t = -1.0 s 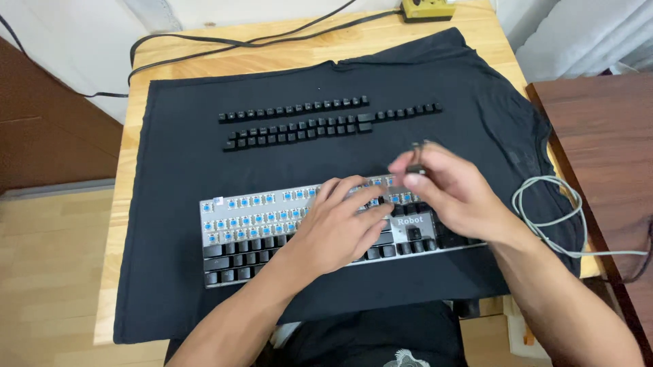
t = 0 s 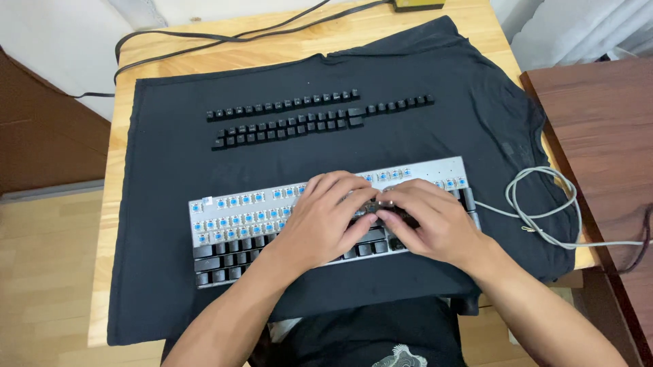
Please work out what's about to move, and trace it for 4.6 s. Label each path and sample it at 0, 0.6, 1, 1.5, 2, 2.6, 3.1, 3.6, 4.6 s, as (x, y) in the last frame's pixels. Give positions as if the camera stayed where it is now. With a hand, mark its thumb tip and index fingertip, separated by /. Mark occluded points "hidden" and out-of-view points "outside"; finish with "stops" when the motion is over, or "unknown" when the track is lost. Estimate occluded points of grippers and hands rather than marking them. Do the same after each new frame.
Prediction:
dark metal keycap puller tool: (396, 212) (401, 197) (399, 203) (421, 216) (409, 224) (414, 229) (410, 224) (406, 219) (421, 137)
left hand: (373, 215)/(376, 196) (374, 221)/(377, 200) (386, 235)/(376, 201) (388, 230)/(384, 191) (381, 221)/(377, 208) (371, 217)/(379, 204) (364, 213)/(377, 189) stops
right hand: (380, 210)/(377, 199) (386, 202)/(386, 200) (387, 203)/(382, 201) (398, 207)/(394, 205) (383, 217)/(380, 211) (377, 215)/(374, 211) (419, 205)/(418, 230) (384, 203)/(374, 194) (399, 136)/(395, 120)

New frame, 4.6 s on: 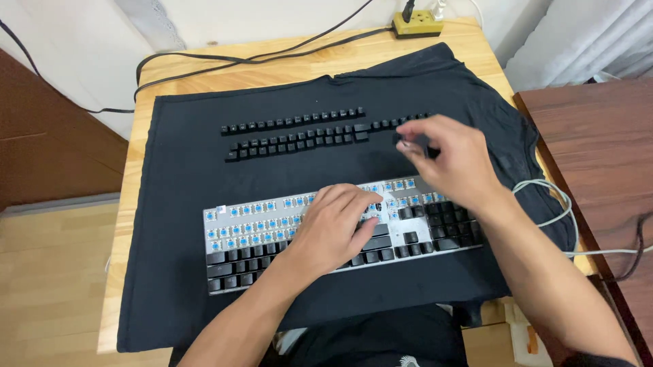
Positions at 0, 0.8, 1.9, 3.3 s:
dark metal keycap puller tool: (425, 149) (379, 133) (388, 122) (440, 182)
left hand: (371, 219)/(381, 198) (373, 220)/(379, 202) (374, 221)/(379, 202) (387, 231)/(388, 216)
right hand: (405, 148)/(401, 134) (385, 142)/(377, 129) (393, 130)/(387, 113) (423, 199)/(421, 186)

